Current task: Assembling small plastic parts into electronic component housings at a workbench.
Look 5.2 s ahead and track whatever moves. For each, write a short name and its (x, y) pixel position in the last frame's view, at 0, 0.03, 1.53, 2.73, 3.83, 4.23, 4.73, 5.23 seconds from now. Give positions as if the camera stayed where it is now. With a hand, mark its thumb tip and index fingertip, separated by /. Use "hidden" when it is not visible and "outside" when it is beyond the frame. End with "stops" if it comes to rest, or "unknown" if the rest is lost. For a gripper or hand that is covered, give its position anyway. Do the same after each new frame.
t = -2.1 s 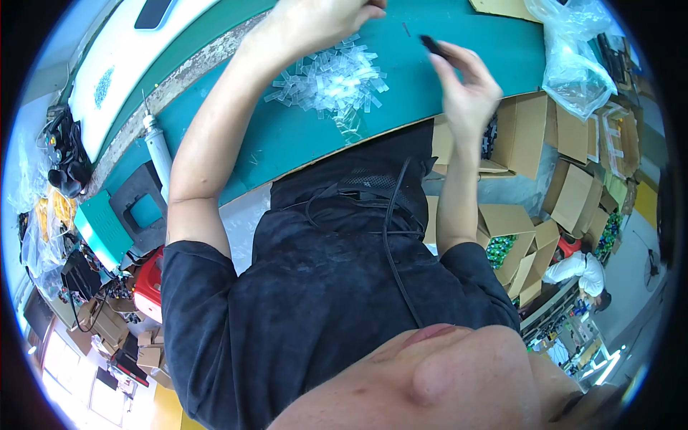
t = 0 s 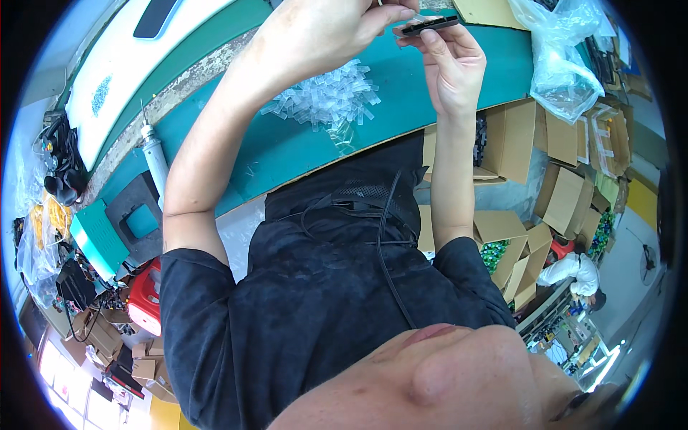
black plastic housing: (430, 25) (428, 25) (413, 31) (468, 105) hidden hidden hidden hidden
black plastic housing: hidden hidden hidden hidden hidden (429, 8) (428, 29) (426, 31)
left hand: (408, 6)/(403, 3) (408, 8)/(402, 4) (397, 16)/(392, 11) (340, 27)/(329, 25) (354, 47)/(350, 49) (399, 2)/outside (420, 8)/(414, 8) (412, 5)/(404, 2)
right hand: (430, 31)/(419, 19) (429, 32)/(419, 20) (415, 40)/(417, 24) (473, 110)/(477, 101) outside (431, 10)/outside (430, 38)/(432, 21) (424, 38)/(426, 23)

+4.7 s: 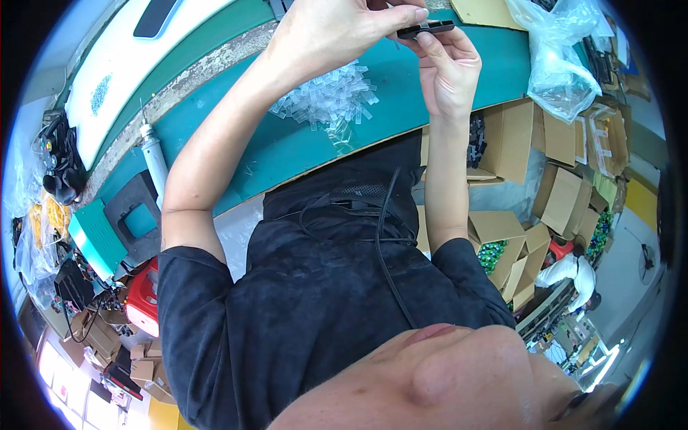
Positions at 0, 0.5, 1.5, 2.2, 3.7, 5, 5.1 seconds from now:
black plastic housing: (426, 29) (424, 31) (443, 60) hidden hidden hidden hidden
left hand: (418, 7)/(412, 8) (410, 5)/(402, 2) (362, 29)/(353, 22) (351, 61)/(346, 65) (342, 38)/(335, 39) outside outside/(402, 3)
right hand: (428, 38)/(430, 21) (421, 37)/(423, 23) (436, 70)/(442, 59) (479, 114)/(476, 107) outside (438, 28)/(437, 14) (432, 37)/(435, 20)

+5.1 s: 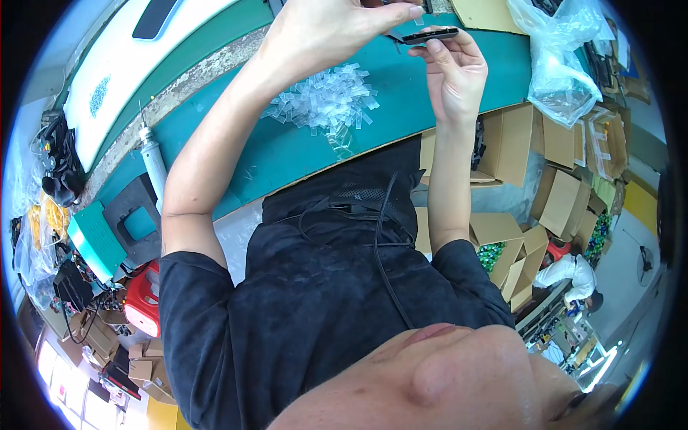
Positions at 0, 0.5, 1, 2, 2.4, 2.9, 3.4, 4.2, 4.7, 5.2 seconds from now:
black plastic housing: (430, 35) (434, 30) (431, 31) (396, 44) (387, 57) (465, 97) hidden hidden hidden hidden
black plastic housing: (390, 38) (390, 38) (390, 38) (390, 38) (390, 38) (390, 38) (390, 38) (427, 33) (430, 42) (412, 45)
small clear plastic strip: hidden hidden hidden hidden hidden hidden hidden (405, 19) (423, 35) hidden
left hand: (415, 6)/(407, 8) (418, 5)/(410, 4) (418, 10)/(410, 7) (388, 33)/(384, 23) (369, 52)/(361, 49) (359, 46)/(345, 41) (348, 56)/(335, 53) (404, 5)/(397, 9) (418, 21)/(411, 19) (398, 24)/(398, 15)
right hand: (436, 43)/(439, 26) (440, 49)/(442, 31) (422, 41)/(422, 24) (400, 54)/(405, 43) (391, 60)/(393, 48) (468, 104)/(475, 95) (488, 95)/(490, 88) (421, 37)/(422, 30) (419, 46)/(424, 33) (405, 53)/(407, 42)

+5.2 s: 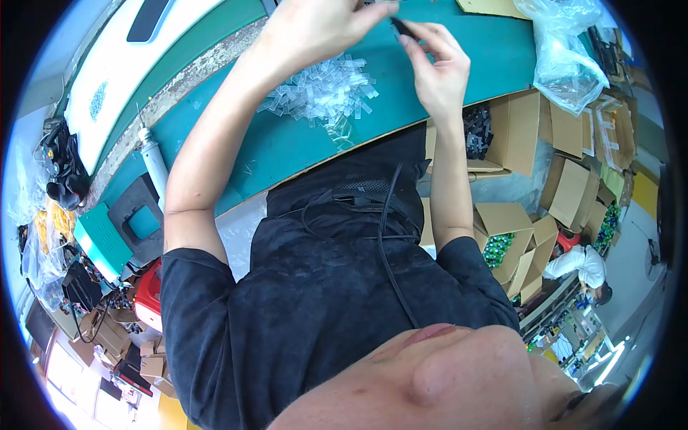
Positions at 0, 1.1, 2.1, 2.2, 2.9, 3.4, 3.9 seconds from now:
black plastic housing: (404, 29) (486, 119) hidden hidden hidden hidden hidden
black plastic housing: hidden hidden hidden hidden (429, 4) (436, 22) (431, 31)
left hand: (390, 8)/outside (352, 53)/(342, 51) (363, 70)/(359, 70) (364, 68)/(361, 69) (364, 11)/(351, 15) (355, 32)/(349, 26) (393, 0)/outside
right hand: (402, 38)/(403, 27) (494, 126)/(497, 119) outside outside (430, 8)/outside (439, 30)/(436, 18) (434, 38)/(428, 25)

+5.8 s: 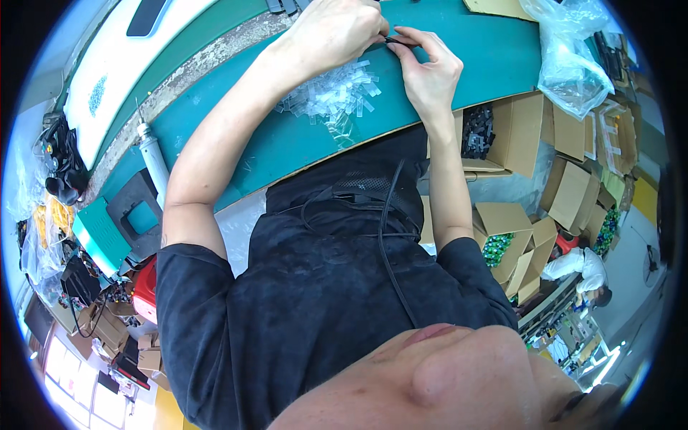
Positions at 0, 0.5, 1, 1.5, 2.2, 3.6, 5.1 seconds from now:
black plastic housing: (396, 40) (439, 63) hidden hidden hidden hidden hidden
black plastic housing: hidden hidden hidden hidden (439, 7) (426, 21) (389, 31)
left hand: (377, 37)/(371, 32) (364, 31)/(361, 24) (346, 58)/(338, 47) (353, 49)/(346, 42) (356, 34)/(353, 26) outside (375, 30)/(377, 17)
right hand: (397, 43)/(400, 31) (447, 73)/(451, 63) (509, 135)/(517, 133) outside (439, 5)/(437, 2) (437, 29)/(431, 14) (399, 39)/(399, 27)

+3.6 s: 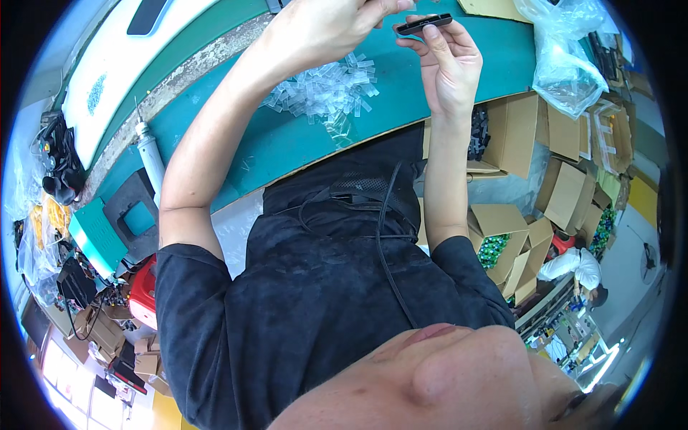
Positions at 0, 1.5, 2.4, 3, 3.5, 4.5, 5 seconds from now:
black plastic housing: (424, 24) (387, 33) (428, 26) (424, 24) (413, 24) (424, 54) hidden
left hand: (404, 0)/outside (374, 32)/(376, 19) (405, 15)/(403, 11) (407, 18)/(404, 12) (396, 16)/(394, 6) (367, 24)/(361, 18) (341, 42)/(326, 39)
right hand: (434, 31)/(428, 17) (397, 41)/(397, 29) (432, 39)/(432, 20) (426, 39)/(430, 22) (413, 35)/(416, 20) (433, 63)/(440, 53) (510, 119)/(514, 115)

